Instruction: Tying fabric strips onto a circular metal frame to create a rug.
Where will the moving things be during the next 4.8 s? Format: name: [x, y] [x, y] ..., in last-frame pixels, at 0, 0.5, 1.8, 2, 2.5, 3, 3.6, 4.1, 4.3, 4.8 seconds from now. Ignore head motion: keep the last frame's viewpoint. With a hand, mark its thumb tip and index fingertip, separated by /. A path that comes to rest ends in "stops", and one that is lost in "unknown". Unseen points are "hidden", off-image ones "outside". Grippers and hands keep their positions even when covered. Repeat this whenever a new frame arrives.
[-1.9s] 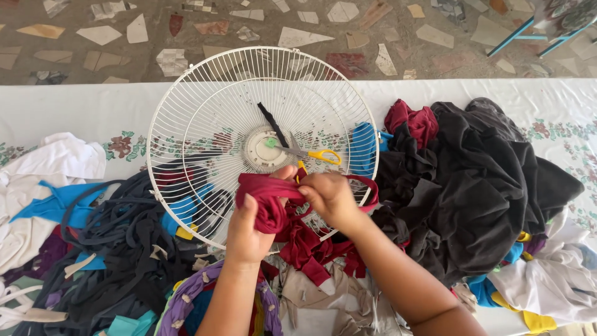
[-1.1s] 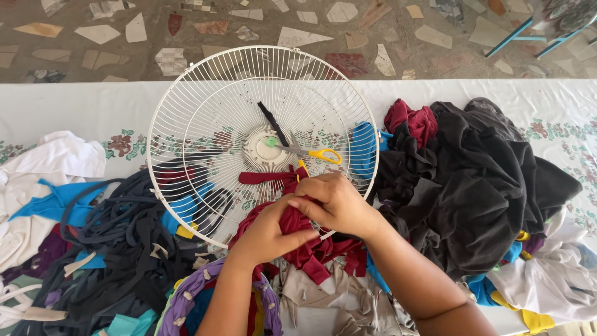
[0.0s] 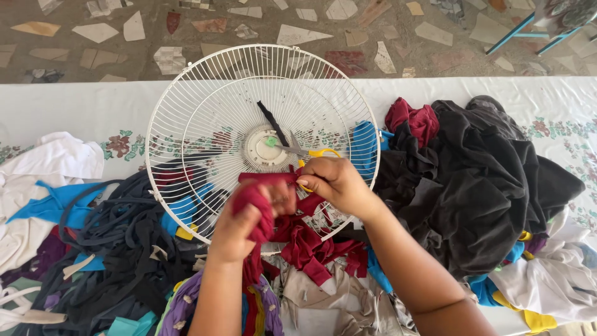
small maroon fabric strip ball: [255, 207] [232, 200] [290, 202] [269, 186] [225, 156] [238, 163] stops
long maroon fabric strip: [302, 245] [302, 245] [302, 245] [302, 245] [302, 245] [315, 241] [311, 233] [303, 206] [296, 215] [320, 199]
left hand: [270, 219]/[278, 200] [207, 180]/[226, 179] [312, 211]/[287, 178] [280, 176]/[267, 164] [223, 139]/[217, 126] [302, 220]/[301, 200] [303, 187]/[302, 176] [202, 165]/[198, 171] [266, 165]/[266, 162] [267, 177]/[260, 185]
right hand: [300, 183]/[303, 179] [266, 240]/[279, 233] [298, 210]/[299, 221] [321, 199]/[314, 202] [325, 223]/[321, 218] [316, 198]/[312, 190] [328, 194]/[320, 152] [445, 96]/[435, 99] [370, 145]/[369, 115] [408, 142]/[402, 151]

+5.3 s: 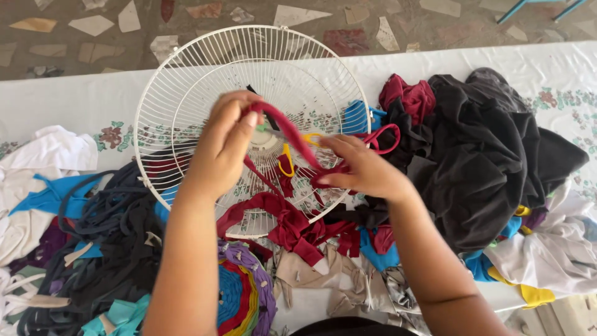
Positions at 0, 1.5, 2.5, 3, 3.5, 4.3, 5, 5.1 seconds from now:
long maroon fabric strip: [289, 177] [289, 185] [290, 175] [274, 195] [254, 167] [293, 182] [285, 214] [288, 200]
left hand: [252, 117]/[258, 112] [283, 176]/[288, 159] [288, 184]/[293, 188] [256, 167]/[262, 174] [230, 161]/[259, 155] [301, 191]/[297, 177] [288, 159]/[286, 171] [282, 148]/[285, 156]
right hand: [324, 181]/[322, 141] [283, 208]/[273, 197] [322, 160]/[319, 167] [286, 218]/[294, 212] [321, 170]/[323, 172] [316, 170]/[316, 172] [288, 211]/[281, 198] [287, 193]/[282, 177]

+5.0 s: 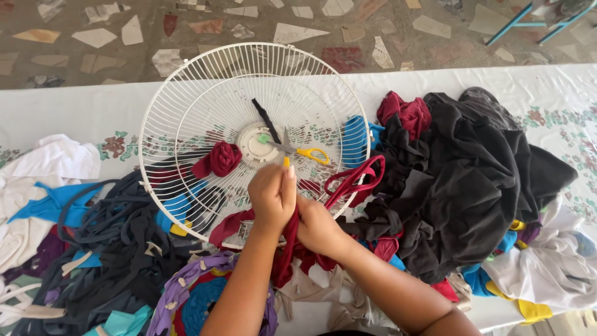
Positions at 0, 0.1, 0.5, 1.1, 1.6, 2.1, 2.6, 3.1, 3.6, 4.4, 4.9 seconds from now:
long maroon fabric strip: [292, 219] [296, 205] [314, 177] [297, 212] [289, 179] [290, 196] [258, 188] [303, 211] [269, 177] [263, 178] [296, 193]
left hand: [291, 167]/[289, 179] [287, 156]/[289, 164] [282, 207]/[283, 219] [295, 223]/[290, 222] [269, 177]/[280, 192] [286, 195]/[288, 184] [232, 176]/[261, 185] [318, 222]/[301, 208] [268, 167]/[270, 173] [262, 173]/[260, 168] [307, 197]/[307, 189]
right hand: [290, 218]/[284, 206] [289, 200]/[285, 185] [404, 114]/[398, 105] [306, 220]/[291, 197] [330, 183]/[329, 174] [297, 237]/[308, 230] [301, 201]/[307, 199] [318, 198]/[321, 190] [285, 239]/[296, 230] [280, 244]/[289, 234] [314, 190]/[308, 182]

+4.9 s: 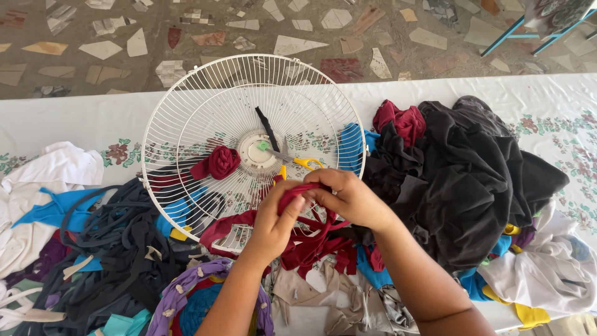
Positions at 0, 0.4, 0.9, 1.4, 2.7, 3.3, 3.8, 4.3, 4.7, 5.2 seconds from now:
long maroon fabric strip: [295, 196] [248, 185] [315, 216] [248, 186] [261, 166] [250, 163] [293, 169] [268, 168] [298, 180] [310, 182]
left hand: [305, 200]/[305, 192] [238, 169]/[248, 162] [332, 227]/[319, 191] [239, 173]/[250, 166] [271, 161]/[257, 143] [222, 146]/[247, 140] [307, 168]/[301, 157] [239, 147]/[257, 147] [307, 189]/[304, 159] [317, 189]/[322, 168]
right hand: [312, 193]/[307, 185] [284, 231]/[289, 226] [342, 208]/[320, 196] [282, 231]/[285, 225] [305, 218]/[306, 214] [302, 196]/[311, 195] [324, 177]/[321, 173] [295, 194]/[301, 160] [307, 194]/[304, 204] [316, 195]/[313, 200]

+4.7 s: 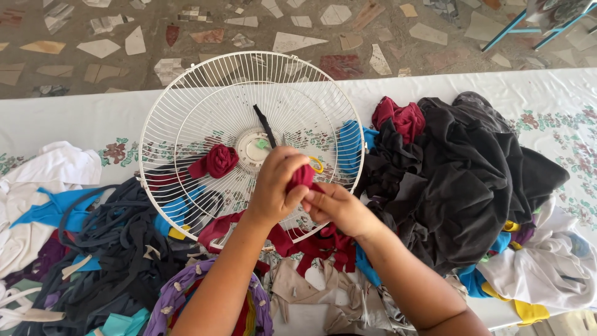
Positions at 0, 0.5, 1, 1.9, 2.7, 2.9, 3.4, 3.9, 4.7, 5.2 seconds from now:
long maroon fabric strip: [299, 179] [312, 182] [308, 197] [277, 158] [269, 167] [298, 177] [299, 199] [280, 151] [268, 177] [271, 181]
left hand: [309, 189]/[306, 158] [318, 189]/[324, 168] [312, 188]/[328, 171] [289, 148]/[282, 142] [243, 151]/[267, 152] [306, 174]/[293, 160] [304, 187]/[310, 183] [299, 156]/[279, 136] [278, 185]/[263, 159] [255, 166]/[277, 158]
right hand: [309, 193]/[305, 203] [318, 195]/[314, 200] [326, 170]/[320, 179] [297, 201]/[305, 205] [296, 201]/[306, 197] [306, 214]/[307, 207] [324, 176]/[321, 175] [307, 175]/[307, 186] [280, 210]/[289, 209] [287, 179]/[287, 174]

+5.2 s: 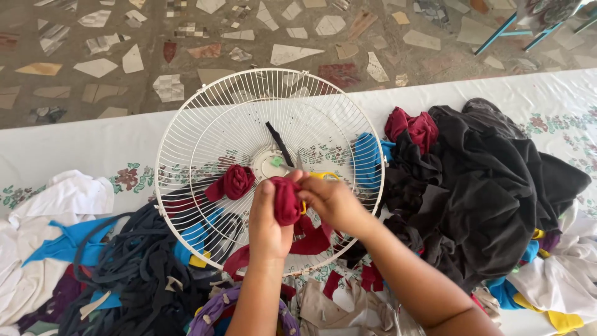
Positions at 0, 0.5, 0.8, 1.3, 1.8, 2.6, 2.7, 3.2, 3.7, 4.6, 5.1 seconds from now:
long maroon fabric strip: [285, 200] [286, 199] [292, 207] [289, 203] [298, 213] [308, 217] [322, 232] [264, 199] [311, 230] [308, 221] [256, 191]
left hand: [268, 186]/[289, 175] [284, 193]/[269, 180] [296, 200]/[298, 182] [290, 192]/[279, 186] [317, 233]/[292, 203] [314, 221]/[304, 198] [327, 227]/[323, 193] [264, 195]/[255, 180] [318, 227]/[317, 206] [324, 229]/[311, 204] [261, 187]/[242, 176]
right hand: [300, 196]/[299, 190] [308, 211]/[306, 212] [307, 181]/[304, 189] [304, 239]/[309, 233] [315, 218]/[317, 225] [332, 184]/[325, 182] [331, 180]/[325, 179] [298, 255]/[309, 240] [326, 196]/[328, 193] [321, 186]/[324, 186] [299, 249]/[295, 236]

